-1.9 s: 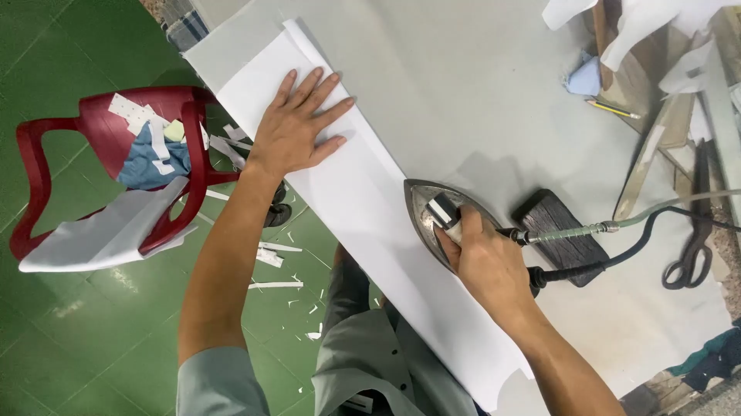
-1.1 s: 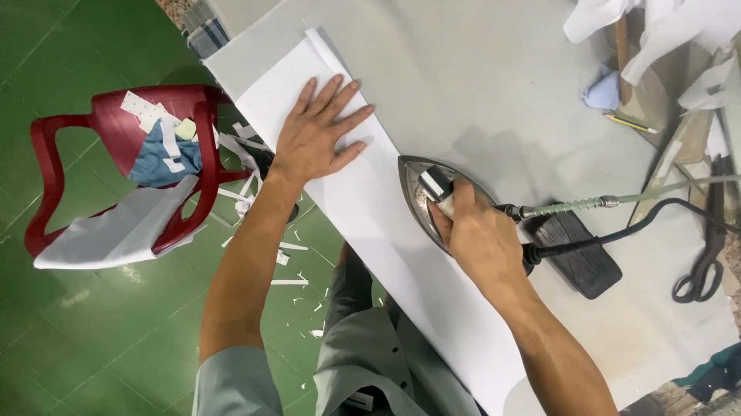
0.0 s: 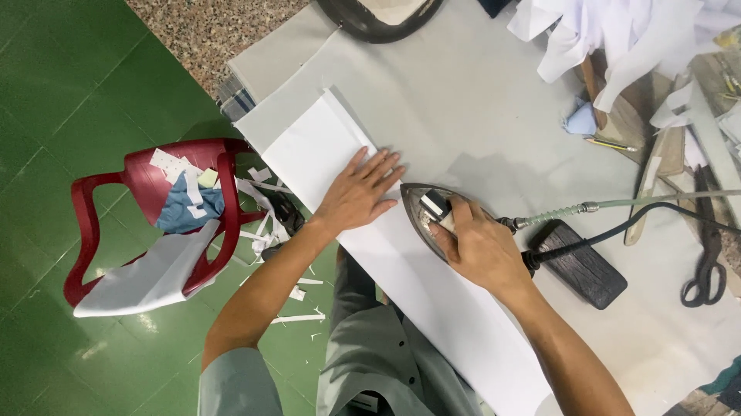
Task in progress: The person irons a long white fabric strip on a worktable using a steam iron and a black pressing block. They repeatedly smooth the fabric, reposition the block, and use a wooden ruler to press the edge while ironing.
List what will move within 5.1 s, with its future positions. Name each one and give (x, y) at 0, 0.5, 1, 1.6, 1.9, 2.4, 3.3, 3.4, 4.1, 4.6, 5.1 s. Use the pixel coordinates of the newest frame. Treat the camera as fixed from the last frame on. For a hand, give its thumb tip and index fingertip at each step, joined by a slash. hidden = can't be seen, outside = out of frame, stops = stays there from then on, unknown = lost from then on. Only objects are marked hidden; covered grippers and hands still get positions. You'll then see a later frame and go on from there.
steam iron: (456, 225) (455, 221) (453, 219) (433, 197) (434, 195) (433, 195) (417, 174) (417, 173) (417, 173) (395, 145) (368, 118)
left hand: (400, 203)/(407, 169) (356, 162)/(362, 129) (356, 160)/(361, 128) (371, 164)/(378, 129) (355, 158)/(361, 123) (350, 152)/(353, 114) (350, 149)/(352, 113) (350, 150)/(352, 112) (348, 147)/(345, 108) (347, 143)/(332, 96) (344, 149)/(323, 106)
right hand: (432, 229)/(451, 202) (435, 228)/(452, 202) (438, 224)/(455, 205) (416, 197)/(436, 183) (418, 196)/(436, 185) (416, 199)/(436, 183) (400, 176)/(419, 162) (398, 176)/(418, 160) (392, 178)/(418, 159) (369, 143)/(399, 130) (344, 111)/(376, 99)

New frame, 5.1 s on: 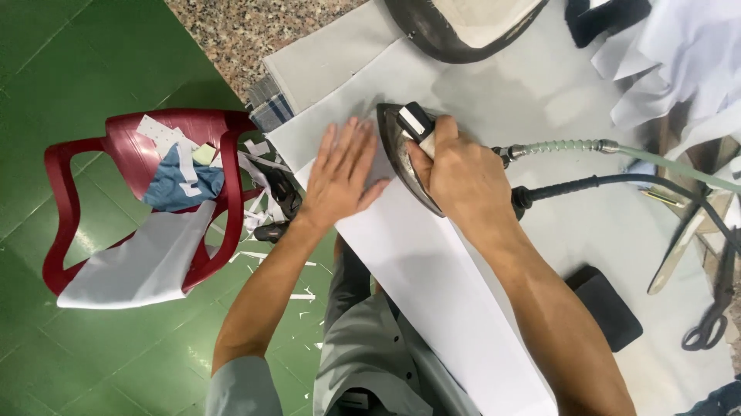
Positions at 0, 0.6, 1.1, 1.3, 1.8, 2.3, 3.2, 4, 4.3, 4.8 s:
steam iron: (434, 159) (461, 189) (449, 178) (439, 169) (408, 141) (403, 136) (405, 140) (429, 129) (447, 168) (562, 387)
black pressing block: (602, 309) (610, 314) (579, 295) (473, 247) (452, 241) (452, 241) (454, 240) (317, 219) (270, 165) (425, 219)
left hand: (393, 180)/(378, 133) (530, 322)/(514, 314) (523, 293)/(505, 299) (514, 284)/(495, 295) (455, 266)/(484, 253) (459, 287)/(479, 249) (460, 282)/(484, 248) (313, 250)/(322, 201) (276, 172)/(267, 132) (428, 249)/(466, 234)
right hand: (409, 150)/(444, 137) (415, 149)/(440, 133) (406, 144)/(439, 137) (394, 135)/(432, 129) (373, 107)/(410, 103) (369, 104)/(406, 99) (369, 105)/(406, 96) (375, 114)/(404, 98) (384, 135)/(415, 120) (490, 332)/(512, 315)

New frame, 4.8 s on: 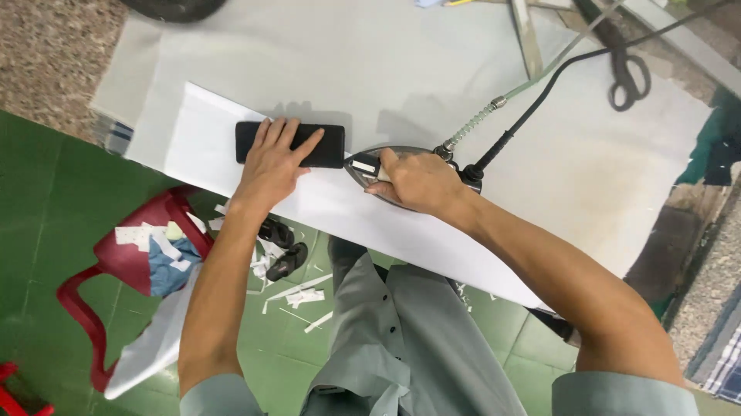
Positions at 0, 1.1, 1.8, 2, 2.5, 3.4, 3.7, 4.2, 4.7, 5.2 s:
steam iron: (405, 178) (523, 229) (578, 266) (632, 255) (641, 252) (655, 260) stops
black pressing block: (291, 144) (441, 198) (445, 200) (474, 208) (523, 230) (414, 73) stops
long white fabric strip: (347, 202) (347, 202) (347, 202) (347, 202) (347, 202) (347, 202) (347, 202) (347, 202) (347, 202) (377, 211)
left hand: (306, 165)/(322, 132) (441, 222)/(470, 188) (447, 223)/(473, 189) (480, 232)/(500, 197) (517, 249)/(549, 225) (207, 102)/(175, 68) (356, 140)/(355, 97) (382, 113)/(389, 74) (287, 138)/(278, 103) (250, 125)/(249, 123)
right hand: (368, 189)/(389, 167) (555, 260)/(565, 245) (646, 288)/(656, 277) (699, 264)/(715, 269) (695, 248)/outside (418, 206)/(436, 181) (413, 208)/(434, 187) (551, 294)/(578, 298) (434, 232)/(445, 214) (490, 226)/(496, 211)

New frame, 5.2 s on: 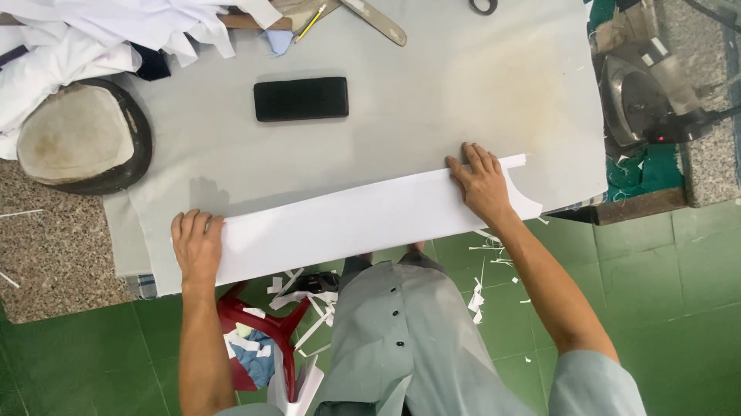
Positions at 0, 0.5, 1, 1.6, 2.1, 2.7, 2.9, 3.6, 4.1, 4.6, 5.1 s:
steam iron: (644, 98) (644, 98) (644, 98) (644, 98) (634, 104) (526, 106) (504, 111) (518, 102) (582, 143) (578, 153) (530, 93)
left hand: (222, 219)/(220, 219) (205, 227)/(209, 227) (299, 231)/(284, 209) (359, 226)/(342, 198) (381, 211)/(359, 185) (464, 193)/(432, 175) (509, 205)/(482, 182) (591, 199)/(575, 175) (523, 197)/(497, 172) (520, 199)/(491, 177) (512, 200)/(479, 182)
right hand: (453, 173)/(449, 158) (479, 182)/(479, 184) (459, 190)/(463, 168) (479, 198)/(491, 171) (647, 86)/(673, 76) (538, 103)/(542, 77) (512, 106)/(518, 81) (518, 93)/(522, 69) (582, 148)/(578, 116) (587, 158)/(584, 128) (524, 86)/(527, 48)

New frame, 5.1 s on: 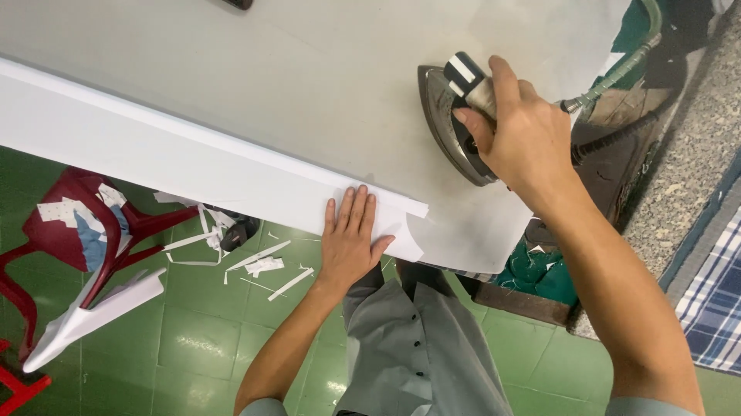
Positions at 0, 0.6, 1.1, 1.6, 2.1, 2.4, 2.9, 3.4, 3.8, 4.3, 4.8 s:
steam iron: (477, 125) (483, 127) (483, 127) (483, 127) (483, 127) (483, 127) (483, 127) (483, 127) (475, 139) (470, 230) (465, 224)
left hand: (395, 234)/(372, 195) (403, 235)/(387, 191) (405, 230)/(389, 184) (396, 227)/(386, 184) (354, 214)/(334, 173) (405, 238)/(395, 192) (405, 235)/(394, 191) (405, 233)/(394, 190) (404, 234)/(395, 192) (405, 233)/(395, 192) (370, 213)/(355, 171)
right hand: (463, 110)/(494, 61) (420, 225)/(418, 217) (421, 212)/(419, 206) (389, 251)/(395, 201) (389, 248)/(393, 203) (390, 247)/(394, 204) (407, 262)/(408, 215) (503, 172)/(517, 139) (455, 152)/(479, 107) (459, 245)/(472, 214) (456, 239)/(465, 209)

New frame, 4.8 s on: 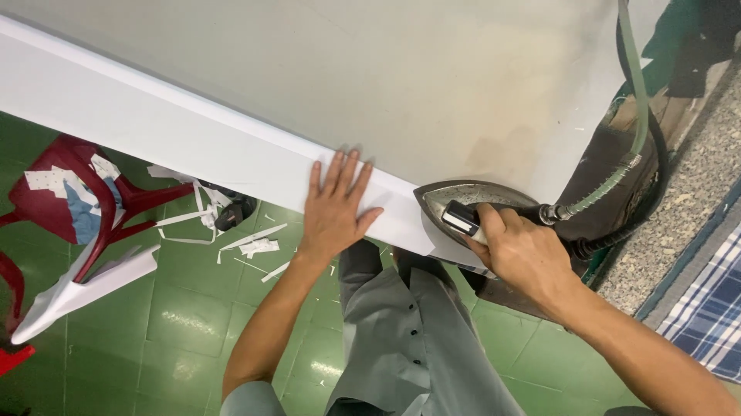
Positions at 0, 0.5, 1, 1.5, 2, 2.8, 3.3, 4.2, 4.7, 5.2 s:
steam iron: (480, 223) (475, 219) (437, 196) (438, 197) (437, 197) (383, 172) (381, 173) (379, 172) (353, 154) (343, 153)
left hand: (386, 206)/(373, 162) (374, 202)/(361, 156) (364, 196)/(353, 151) (339, 204)/(324, 164) (345, 202)/(325, 158) (175, 123)/(122, 93) (289, 167)/(274, 123) (275, 157)/(259, 111) (276, 156)/(262, 112) (51, 75)/outside
right hand: (472, 238)/(484, 209) (464, 235)/(477, 205) (409, 217)/(434, 181) (415, 217)/(439, 187) (415, 216)/(437, 185) (356, 188)/(381, 157) (424, 224)/(404, 193) (367, 212)/(365, 162) (320, 168)/(333, 138) (306, 165)/(314, 126)

